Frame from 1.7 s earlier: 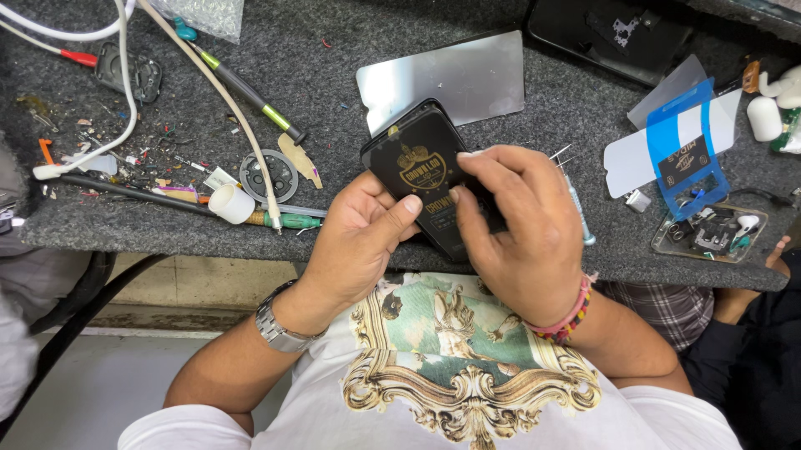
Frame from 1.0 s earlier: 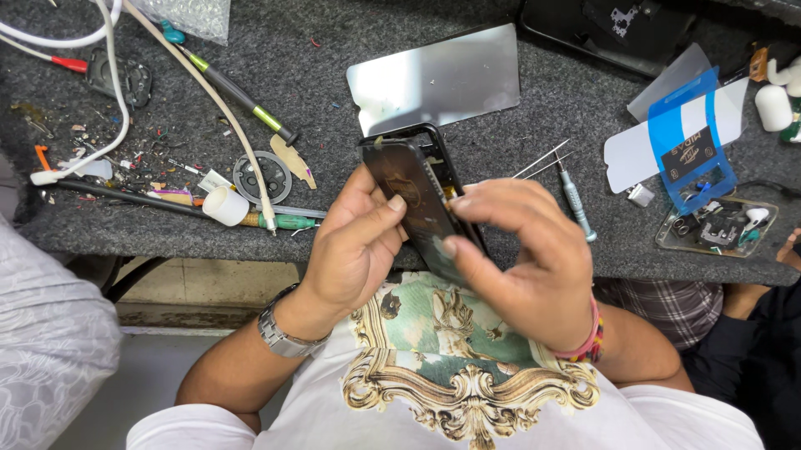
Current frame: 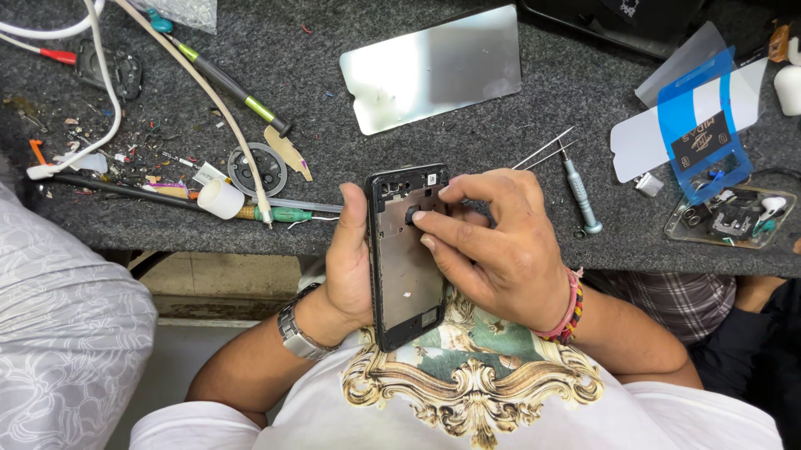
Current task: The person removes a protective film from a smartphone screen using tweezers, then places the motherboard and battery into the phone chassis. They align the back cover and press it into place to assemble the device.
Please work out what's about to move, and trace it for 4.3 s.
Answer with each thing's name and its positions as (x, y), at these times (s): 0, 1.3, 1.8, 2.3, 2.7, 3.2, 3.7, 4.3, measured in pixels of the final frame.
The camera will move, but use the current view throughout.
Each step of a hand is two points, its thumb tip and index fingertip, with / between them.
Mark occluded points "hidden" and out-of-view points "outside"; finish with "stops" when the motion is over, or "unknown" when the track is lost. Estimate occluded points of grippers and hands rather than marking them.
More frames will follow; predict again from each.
phone screen assembly with motherboard and battery: (374, 260) (427, 277) (448, 284) (439, 234) (430, 175) (436, 181) (452, 220) (458, 217)
black phone chassis with silver panel: (411, 256) (452, 277) (463, 280) (463, 232) (456, 169) (456, 174) (470, 214) (479, 218)
left hand: (342, 183)/(452, 198) (458, 296)/(498, 249) (464, 309)/(496, 245) (469, 225)/(502, 195) (398, 139)/(476, 107) (411, 144)/(473, 120) (444, 163)/(498, 177) (448, 168)/(502, 189)
right hand: (434, 246)/(423, 220) (481, 228)/(462, 200) (484, 231)/(470, 215) (491, 169)/(506, 111) (440, 257)/(472, 160) (453, 236)/(463, 163) (458, 118)/(482, 116) (487, 86)/(490, 121)

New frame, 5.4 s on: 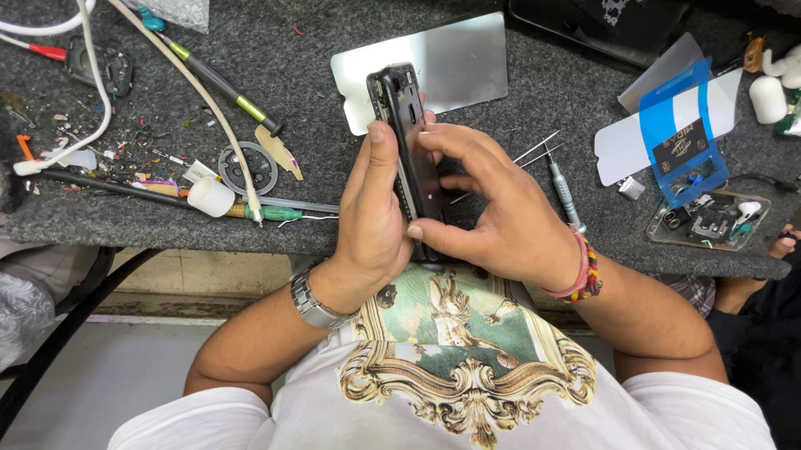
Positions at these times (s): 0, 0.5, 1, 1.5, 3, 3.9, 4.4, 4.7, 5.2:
phone screen assembly with motherboard and battery: (399, 169) (398, 159) (386, 155) (367, 103) (355, 76) stops
black phone chassis with silver panel: (418, 165) (459, 136) (469, 123) (476, 114) (452, 100) (462, 111) stops
left hand: (371, 134)/(419, 108) (348, 122)/(418, 103) (322, 110)/(402, 95) (330, 57)/(369, 58) (367, 24)/(435, 19) (388, 48)/(451, 41) stops
right hand: (421, 234)/(422, 139) (484, 177)/(470, 118) (504, 143)/(478, 112) (516, 132)/(490, 107) (524, 203)/(527, 186) (489, 181)/(513, 181) (484, 182)/(511, 183) (488, 178)/(512, 180) (504, 162)/(530, 166)

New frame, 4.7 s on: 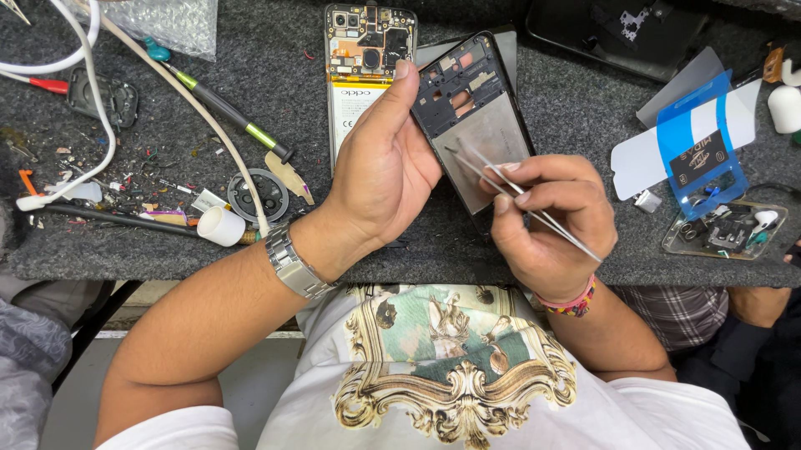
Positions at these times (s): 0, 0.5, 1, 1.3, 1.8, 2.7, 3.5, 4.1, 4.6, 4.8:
black phone chassis with silver panel: (474, 131) (474, 134) (477, 138) (477, 138) (483, 142) (485, 137) (487, 144) stops
metal tweezers: (524, 202) (547, 193) (647, 150) (569, 113) (582, 109) (571, 126) (514, 125) (536, 135) (577, 125) (569, 129)
left hand: (399, 64)/(454, 53) (398, 66)/(455, 58) (403, 68)/(465, 64) (406, 72)/(468, 64) (414, 76)/(475, 70) (413, 77)/(474, 70) (424, 81)/(484, 79) (416, 86)/(478, 78) stops
right hand: (502, 194)/(527, 198) (518, 177)/(546, 183) (594, 136)/(597, 124) (495, 127)/(527, 108) (514, 109)/(532, 99) (515, 111)/(527, 87) (504, 123)/(515, 106) (511, 113)/(527, 107) (512, 118)/(521, 105) (514, 113)/(522, 102)

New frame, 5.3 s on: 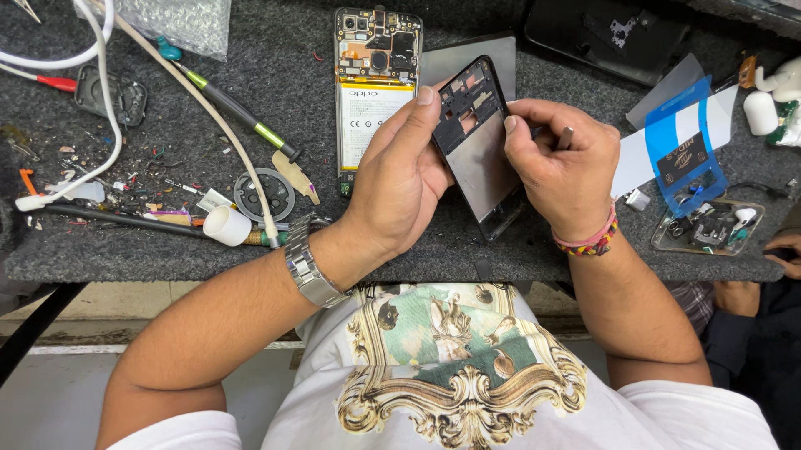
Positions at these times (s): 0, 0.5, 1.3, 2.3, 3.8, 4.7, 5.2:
black phone chassis with silver panel: (483, 148) (486, 155) (495, 158) (492, 149) (497, 150) (494, 131) (493, 124)
metal tweezers: (564, 139) (572, 145) (554, 148) (560, 143) (549, 144) (516, 183) (477, 198)
left hand: (418, 92)/(476, 84) (426, 102)/(473, 84) (439, 111)/(482, 82) (431, 106)/(475, 82) (439, 110)/(480, 82) (420, 102)/(462, 68) (412, 97)/(453, 60)
right hand: (512, 118)/(513, 107) (522, 122)/(513, 112) (518, 125)/(519, 111) (528, 117)/(531, 105) (535, 118)/(541, 128) (490, 157)/(505, 150) (465, 168)/(470, 150)

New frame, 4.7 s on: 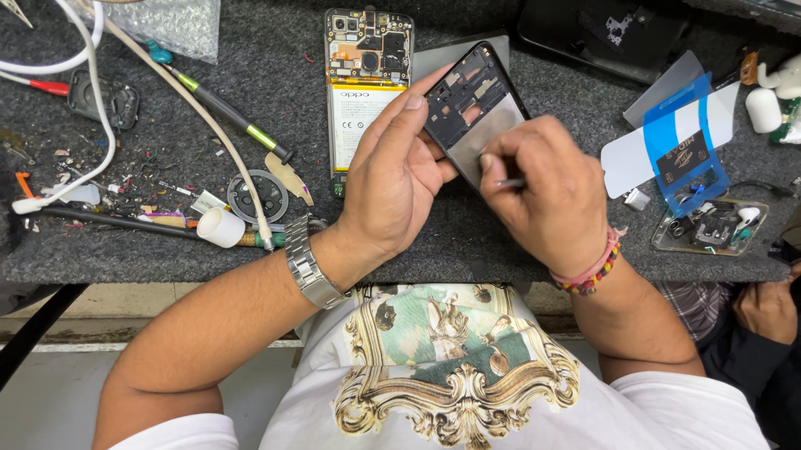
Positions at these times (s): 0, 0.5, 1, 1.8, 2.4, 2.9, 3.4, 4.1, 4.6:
black phone chassis with silver panel: (488, 131) (487, 124) (487, 119) (489, 117) (493, 119) (490, 117) (485, 112) (485, 113) (461, 106)
metal tweezers: (511, 184) (470, 199) (494, 197) (486, 205) (484, 198) (512, 190) (541, 182) (526, 203) (629, 153)
left hand: (412, 103)/(455, 68) (404, 98)/(446, 60) (401, 98)/(444, 60) (404, 98)/(446, 56) (408, 97)/(451, 64) (398, 97)/(444, 51) (394, 95)/(438, 55) (392, 94)/(434, 49) (358, 79)/(398, 29)
right hand: (485, 157)/(499, 151) (459, 169)/(464, 151) (459, 172)/(460, 153) (458, 168)/(461, 150) (457, 166)/(464, 156) (541, 139)/(504, 154) (507, 176)/(550, 169) (492, 189)/(515, 196) (678, 106)/(645, 127)

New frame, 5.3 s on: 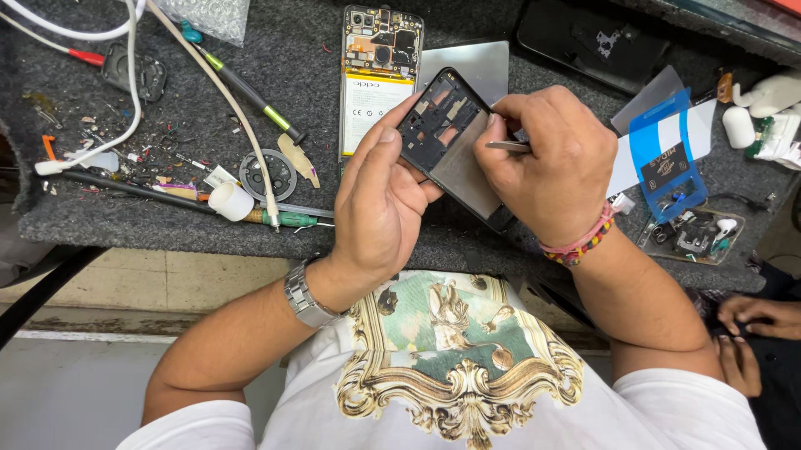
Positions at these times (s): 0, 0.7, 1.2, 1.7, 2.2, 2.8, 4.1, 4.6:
phone screen assembly with motherboard and battery: (379, 98) (379, 98) (361, 103) (338, 101) (338, 100) (328, 99) (549, 168) (473, 241)
black phone chassis with silver panel: (466, 153) (356, 146) (277, 171) (287, 173) (269, 179) (272, 182) (358, 191) (386, 209)
metal tweezers: (513, 146) (536, 140) (552, 136) stops
left hand: (385, 133)/(423, 93) (238, 146)/(271, 95) (142, 184)/(179, 125) (156, 186)/(191, 129) (139, 193)/(173, 134) (145, 195)/(182, 139) (257, 180)/(296, 138) (304, 193)/(340, 157)
right hand: (491, 115)/(500, 113) (488, 136)/(499, 117) (358, 127)/(419, 52) (364, 112)/(400, 59) (346, 122)/(384, 51) (340, 108)/(379, 48) (575, 133)/(513, 140) (497, 205)/(422, 212)

